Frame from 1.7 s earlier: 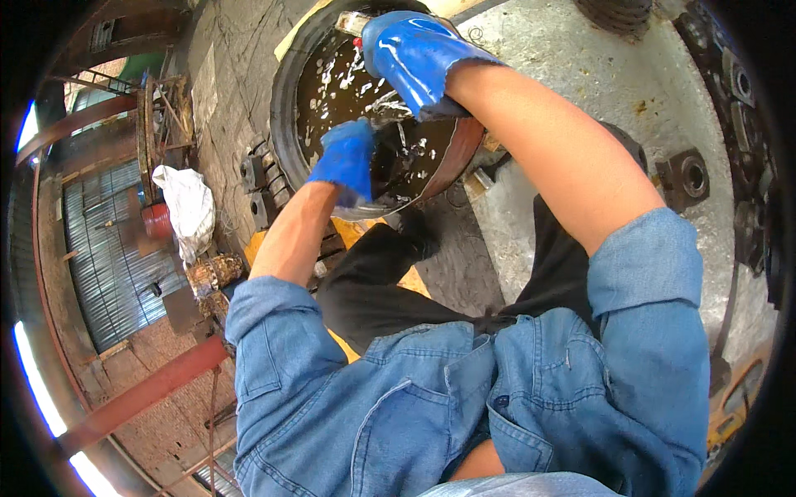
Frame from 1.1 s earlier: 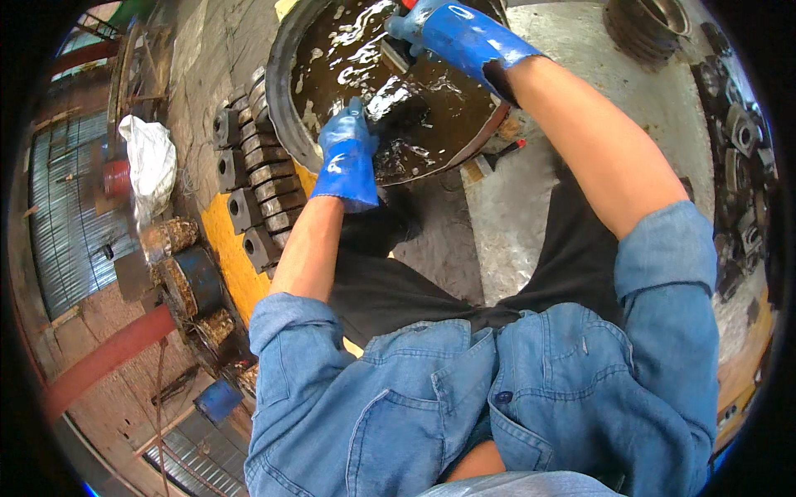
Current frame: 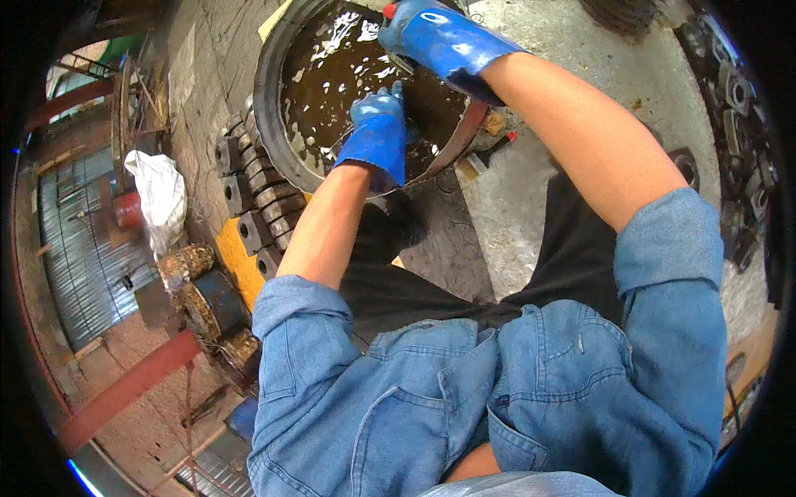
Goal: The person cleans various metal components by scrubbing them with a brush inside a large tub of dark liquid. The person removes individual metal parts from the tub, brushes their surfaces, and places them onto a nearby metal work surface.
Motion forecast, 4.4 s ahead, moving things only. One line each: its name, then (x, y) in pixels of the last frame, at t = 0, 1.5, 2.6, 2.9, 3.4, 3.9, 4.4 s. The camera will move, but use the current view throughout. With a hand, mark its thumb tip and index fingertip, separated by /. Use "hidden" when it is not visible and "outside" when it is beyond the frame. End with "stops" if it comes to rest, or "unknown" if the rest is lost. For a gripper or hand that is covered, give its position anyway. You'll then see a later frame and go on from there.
paint brush with red-tipped black handle: (399, 52) (350, 131) (342, 139) (354, 130) (413, 82) (367, 124) (352, 142)
rectangular metal block with drilled holes: (408, 114) (357, 137) (355, 135) (359, 131) (369, 123) (366, 129) (360, 132)
left hand: (405, 124)/(393, 86) (367, 151)/(323, 122) (367, 147)/(325, 119) (364, 147)/(325, 121) stops
right hand: (394, 42)/(396, 42) (350, 133)/(332, 126) (362, 151)/(347, 147) (375, 142)/(362, 137) (409, 89)/(399, 80) (383, 126)/(365, 123) (384, 153)/(359, 153)

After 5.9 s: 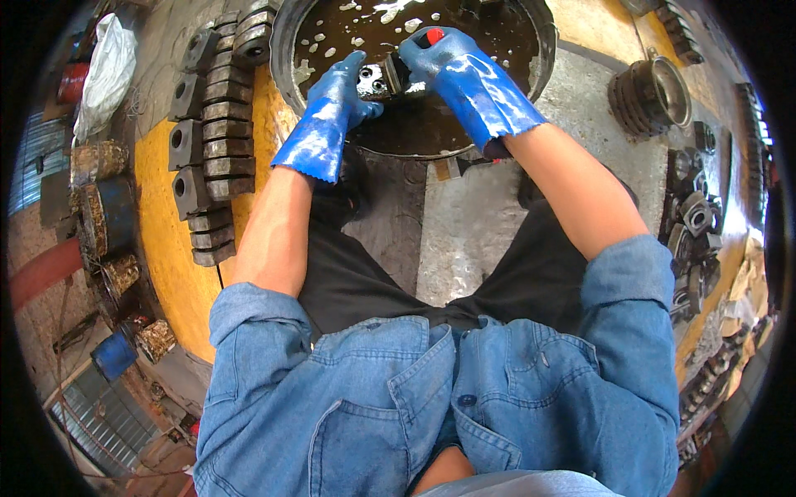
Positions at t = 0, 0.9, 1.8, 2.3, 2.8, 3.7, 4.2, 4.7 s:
paint brush with red-tipped black handle: (402, 67) (448, 47) (405, 42) (426, 46) (416, 61) (513, 21) stops
rectangular metal block with drilled holes: (386, 84) (392, 83) (394, 82) (388, 83) (386, 86) (390, 80) (381, 90) (371, 94)
bent metal wire hook: hidden hidden hidden hidden hidden hidden outside (465, 18)
left hand: (376, 106)/(361, 55) (375, 106)/(358, 54) (370, 107)/(356, 55) (377, 104)/(362, 54) (369, 108)/(354, 57) (370, 111)/(355, 57) (375, 95)/(355, 53) (328, 53)/(326, 42)
right hand: (401, 46)/(409, 54) (455, 30)/(460, 34) (413, 8)/(429, 17) (432, 17)/(444, 30) (421, 40)/(425, 37) (540, 24)/(549, 28) outside outside

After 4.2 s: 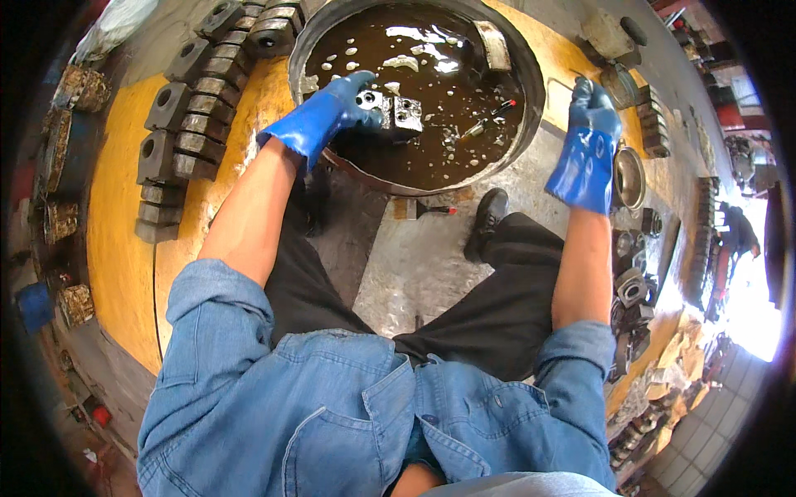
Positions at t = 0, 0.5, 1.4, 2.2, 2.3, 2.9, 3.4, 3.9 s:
rectangular metal block with drilled holes: (389, 116) (379, 116) (379, 116) (379, 116) (379, 116) (373, 113) stops
bent metal wire hook: (585, 87) (491, 79) (424, 57) (417, 115) (423, 114) (388, 115) (393, 116) (396, 112)
left hand: (376, 119)/(371, 76) (357, 66)/(353, 56) (373, 60)/(382, 56) (390, 92)/(393, 69) (365, 109)/(373, 68) (341, 135)/(342, 94) (345, 135)/(347, 94) (343, 136)/(349, 91)
right hand: (580, 83)/(578, 86) (499, 58)/(475, 56) (454, 56)/(435, 62) (411, 113)/(402, 114) (421, 123)/(409, 125) (389, 127)/(386, 130) (403, 137)/(398, 129) (404, 129)/(401, 126)

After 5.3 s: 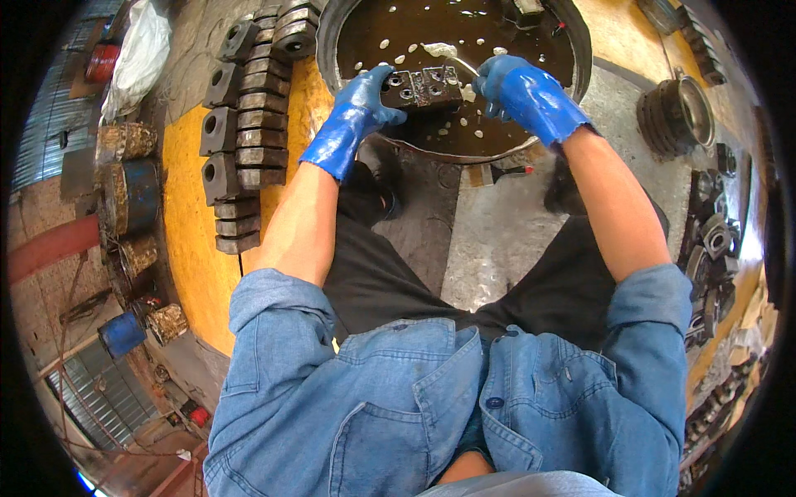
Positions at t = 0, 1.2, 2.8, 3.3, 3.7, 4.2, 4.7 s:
rectangular metal block with drilled holes: (422, 91) (434, 85) (426, 84) (422, 83) (423, 82) (422, 83) (435, 78)
bent metal wire hook: (470, 68) (481, 80) (437, 66) (437, 67) (438, 69) (435, 72) (506, 68)
left hand: (400, 113)/(391, 70) (414, 107)/(405, 64) (416, 107)/(403, 61) (415, 105)/(403, 64) (416, 105)/(405, 67) (412, 108)/(402, 64) (418, 103)/(405, 61)
right hand: (478, 90)/(481, 89) (488, 93)/(488, 96) (441, 75)/(444, 75) (444, 77)/(449, 78) (441, 83)/(440, 89) (436, 82)/(440, 86) (521, 86)/(520, 83)

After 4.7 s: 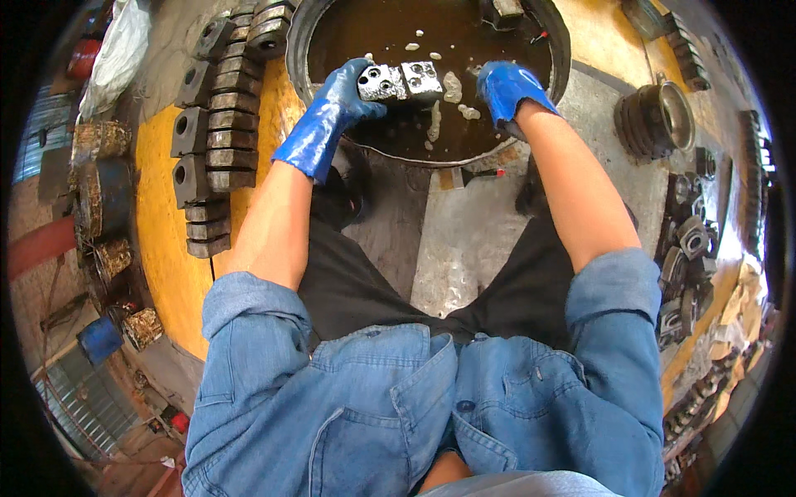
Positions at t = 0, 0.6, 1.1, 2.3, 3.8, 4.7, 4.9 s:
paint brush with red-tipped black handle: (537, 39) (537, 39) (537, 39) (537, 39) (540, 47) (464, 47) (419, 60)
bent metal wire hook: (475, 72) (415, 54) (415, 81) (474, 62) hidden hidden hidden
right hand: (490, 91)/(490, 87) (428, 66)/(431, 69) (442, 103)/(440, 97) (500, 84)/(497, 81) (508, 50)/(519, 61) (463, 39)/(458, 32) (418, 67)/(411, 55)

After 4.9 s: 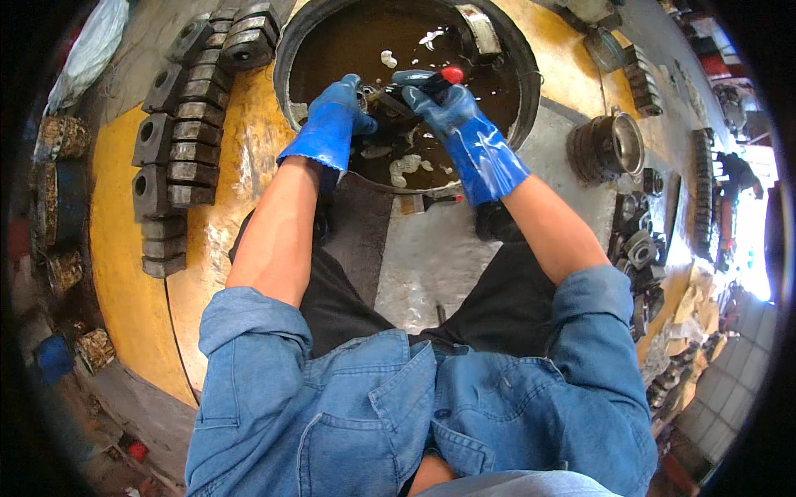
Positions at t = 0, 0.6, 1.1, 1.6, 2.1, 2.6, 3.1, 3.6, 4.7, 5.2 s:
paint brush with red-tipped black handle: (410, 89) (398, 84) (402, 82) (471, 89) (419, 95) (402, 106) (400, 94) (383, 100) (459, 91) (402, 82)
rectangular metal block with drilled holes: (383, 104) (386, 106) (391, 109) (394, 101) (386, 100) (377, 100) (379, 99) (366, 104) (389, 105) (369, 104)
left hand: (366, 123)/(353, 81) (371, 126)/(359, 81) (383, 120)/(361, 79) (372, 122)/(357, 73) (374, 122)/(355, 76) (375, 123)/(358, 82) (376, 123)/(359, 81) (372, 121)/(358, 83) (371, 129)/(357, 85) (361, 129)/(348, 83)
right hand: (408, 95)/(402, 83) (394, 85)/(387, 70) (406, 77)/(403, 64) (453, 92)/(455, 89) (423, 94)/(416, 82) (402, 113)/(396, 96) (404, 97)/(397, 81) (392, 107)/(382, 92) (442, 90)/(455, 100) (407, 63)/(409, 67)

